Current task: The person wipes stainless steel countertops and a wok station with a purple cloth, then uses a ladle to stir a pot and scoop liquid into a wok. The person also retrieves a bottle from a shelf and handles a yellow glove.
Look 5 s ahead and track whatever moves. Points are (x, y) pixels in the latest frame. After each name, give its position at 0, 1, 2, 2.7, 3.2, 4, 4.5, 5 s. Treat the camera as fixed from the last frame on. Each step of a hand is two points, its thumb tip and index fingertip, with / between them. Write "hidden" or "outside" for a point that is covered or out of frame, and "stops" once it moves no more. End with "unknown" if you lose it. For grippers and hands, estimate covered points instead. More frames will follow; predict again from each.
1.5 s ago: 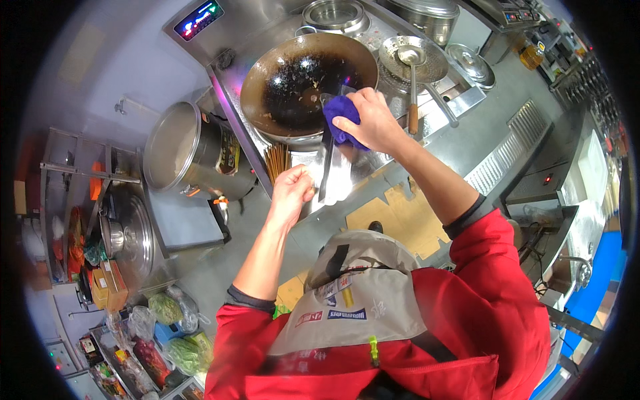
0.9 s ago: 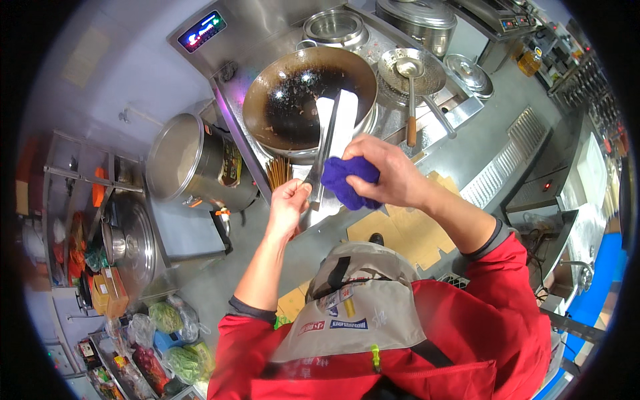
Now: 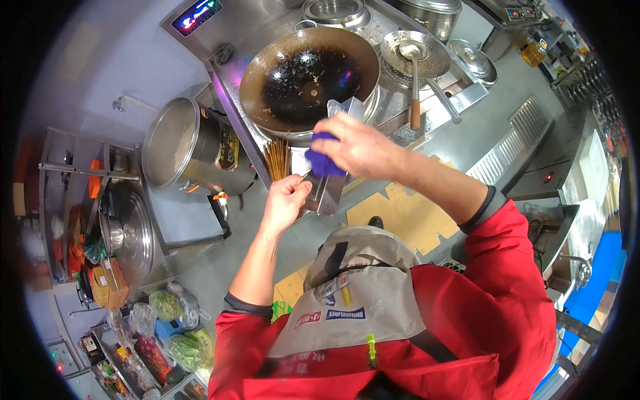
purple cloth: (325, 155) (393, 93) (354, 84) (276, 121) (373, 75) (333, 179) (430, 123) (417, 150)
long stainless steel holder: (335, 160) (316, 140) (294, 136) (254, 78) (243, 119) (263, 156) (276, 153) (290, 156)
left hand: (308, 184)/(299, 198) (282, 183)/(280, 195) (272, 177)/(275, 186) (246, 149)/(261, 129) (230, 175)/(233, 178) (236, 202)/(241, 208) (251, 193)/(257, 202) (266, 196)/(271, 204)
right hand: (335, 157)/(320, 145) (395, 84)/(399, 72) (352, 79)/(367, 59) (290, 157)/(253, 107) (400, 67)/(383, 56) (344, 196)/(329, 184) (430, 138)/(423, 120) (424, 138)/(426, 135)

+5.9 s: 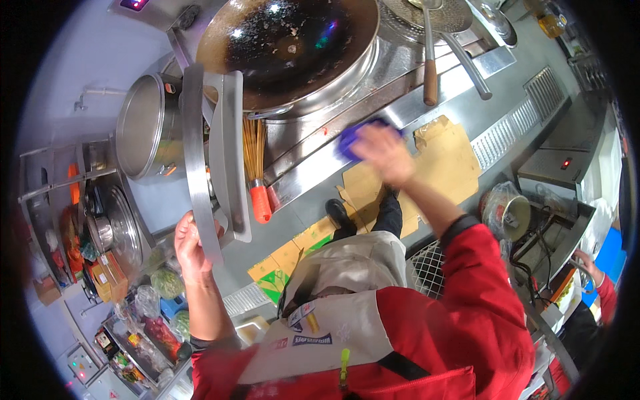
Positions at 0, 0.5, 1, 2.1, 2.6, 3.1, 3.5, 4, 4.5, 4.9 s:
purple cloth: (364, 140) (323, 172) (479, 68) (302, 194) (388, 200) (391, 210) (428, 142) (389, 118) (412, 104) (491, 51)
long stainless steel holder: (218, 160) (250, 172) (316, 182) (302, 161) (336, 153) (349, 144) (346, 149) (347, 143) stops
left hand: (194, 223)/(200, 234) (212, 230)/(210, 232) (283, 213)/(270, 228) (265, 190)/(257, 202) (313, 171)/(303, 174) (320, 171)/(312, 172) (313, 182)/(306, 175) (321, 171)/(317, 172) (395, 111)/(392, 107) (400, 86)/(393, 86)
right hand: (377, 156)/(360, 145) (328, 190)/(310, 180) (486, 79)/(473, 60) (307, 191)/(310, 183) (389, 200)/(384, 191) (392, 209)/(390, 199) (430, 159)/(430, 139) (403, 128)/(398, 119) (418, 122)/(404, 106) (504, 66)/(497, 51)

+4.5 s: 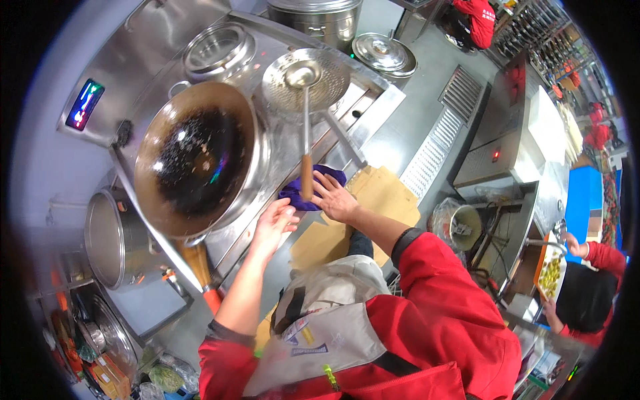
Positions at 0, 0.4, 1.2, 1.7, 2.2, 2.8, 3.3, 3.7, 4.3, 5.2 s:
purple cloth: (312, 187) (382, 95) (328, 58) (282, 36) (322, 32) (341, 218) (287, 278) (263, 340) (232, 387) (217, 392)
steel ladle with wooden handle: (306, 122) (306, 122) (312, 115) (324, 112) (330, 100) (314, 100) (329, 96) (335, 89) (171, 90) (106, 248)
large perforated steel skimmer: (306, 82) (306, 82) (306, 84) (306, 89) (299, 76) (293, 70) (301, 74) (312, 65) (247, 87) (247, 87)
left hand: (288, 210)/(289, 202) (289, 184)/(287, 182) (351, 175)/(353, 173) (378, 163)/(372, 164) (374, 126)/(360, 129) (341, 227)/(325, 213) (267, 285)/(272, 274) (250, 343)/(257, 334) (224, 384)/(228, 380) (210, 387)/(213, 384)
right hand: (321, 200)/(305, 191) (397, 104)/(387, 93) (336, 57)/(329, 50) (294, 41)/(286, 36) (326, 29)/(316, 26) (334, 138)/(319, 132) (368, 123)/(364, 110) (364, 118)/(363, 114) (180, 154)/(184, 147) (116, 274)/(116, 269)

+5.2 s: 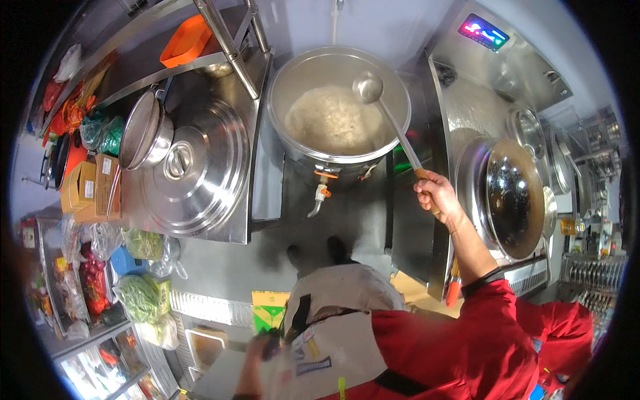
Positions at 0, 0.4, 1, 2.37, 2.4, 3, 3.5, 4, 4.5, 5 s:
purple cloth: (270, 345) (241, 289) (255, 302) (250, 295) (251, 295) (253, 291) (248, 285) (296, 284) (290, 311) (330, 283)
steel ladle with wooden handle: (397, 132) (400, 131) (368, 111) (354, 145) (356, 146) (384, 146) (376, 161) (419, 155) (521, 244) (523, 260)
left hand: (268, 335)/(268, 332) (242, 291)/(241, 289) (255, 309)/(251, 306) (253, 301)/(249, 297) (253, 301)/(249, 297) (252, 292)/(250, 290) (251, 289)/(247, 285) (294, 287)/(294, 281) (298, 314)/(290, 313) (332, 283)/(333, 283)
right hand: (419, 186)/(416, 177) (412, 191)/(410, 178) (377, 135)/(380, 131) (371, 158)/(371, 157) (372, 159)/(373, 157) (405, 197)/(408, 182) (393, 218)/(395, 205) (422, 216)/(419, 208) (503, 283)/(501, 271) (507, 306)/(507, 303)

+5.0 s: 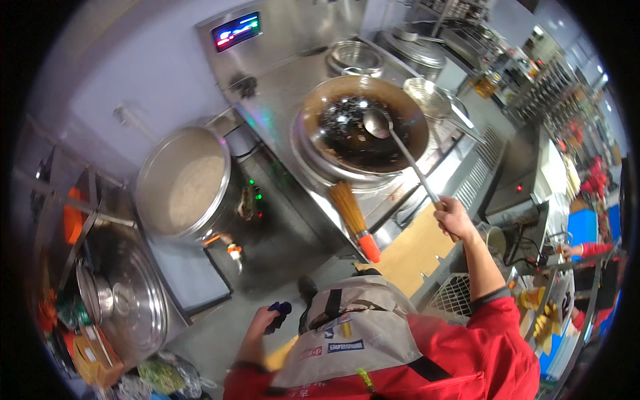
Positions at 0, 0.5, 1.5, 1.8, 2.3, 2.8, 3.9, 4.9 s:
purple cloth: (278, 315) (327, 344) (460, 279) (475, 258) (494, 225) (503, 206) (476, 200) (457, 162)
steel ladle with wooden handle: (410, 162) (414, 145) stops
steel saucepan-shaped water scoop: (405, 33) (405, 33) (405, 33) (405, 33) (400, 34) (399, 27) (354, 60) (360, 64)
left hand: (278, 314)/(282, 313) (331, 337)/(323, 324) (462, 277)/(455, 270) (471, 250)/(462, 248) (494, 220)/(485, 227) (500, 198)/(490, 205) (480, 200)/(469, 203) (458, 160)/(443, 161)
right hand: (437, 213)/(436, 210) (450, 168)/(443, 169) (458, 138)/(458, 140) (459, 126)/(457, 129) (431, 46)/(431, 41) (413, 40)/(412, 42) (379, 71)/(381, 72) (416, 72)/(411, 78)

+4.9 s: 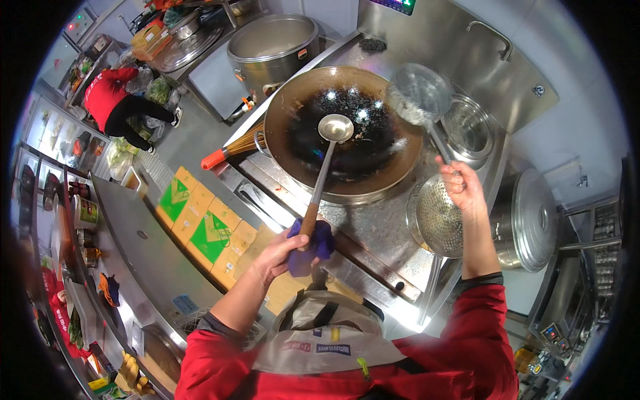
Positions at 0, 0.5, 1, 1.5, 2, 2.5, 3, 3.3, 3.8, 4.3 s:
purple cloth: (311, 246) (293, 235) (294, 271) (281, 290) (269, 307) (253, 342) (272, 297) (267, 298) (242, 243) (257, 141)
steel saucepan-shaped water scoop: (419, 94) (364, 137) (369, 132) (372, 119) (485, 110) (467, 127) (453, 106) (406, 112) (373, 128) (371, 122)
left hand: (301, 235)/(315, 228) (292, 220)/(301, 216) (286, 263)/(296, 259) (285, 290)/(289, 287) (270, 310)/(276, 303) (259, 336)/(259, 330) (268, 300)/(275, 291) (262, 297)/(269, 290) (234, 235)/(240, 230) (263, 127)/(262, 130)
right hand: (453, 164)/(441, 161) (409, 185)/(406, 187) (417, 177)/(419, 178) (436, 175)/(437, 152) (486, 163)/(493, 159) (470, 148)/(472, 151) (479, 153)/(469, 154) (449, 169)/(436, 169) (420, 173)/(422, 176) (428, 186)/(430, 157)

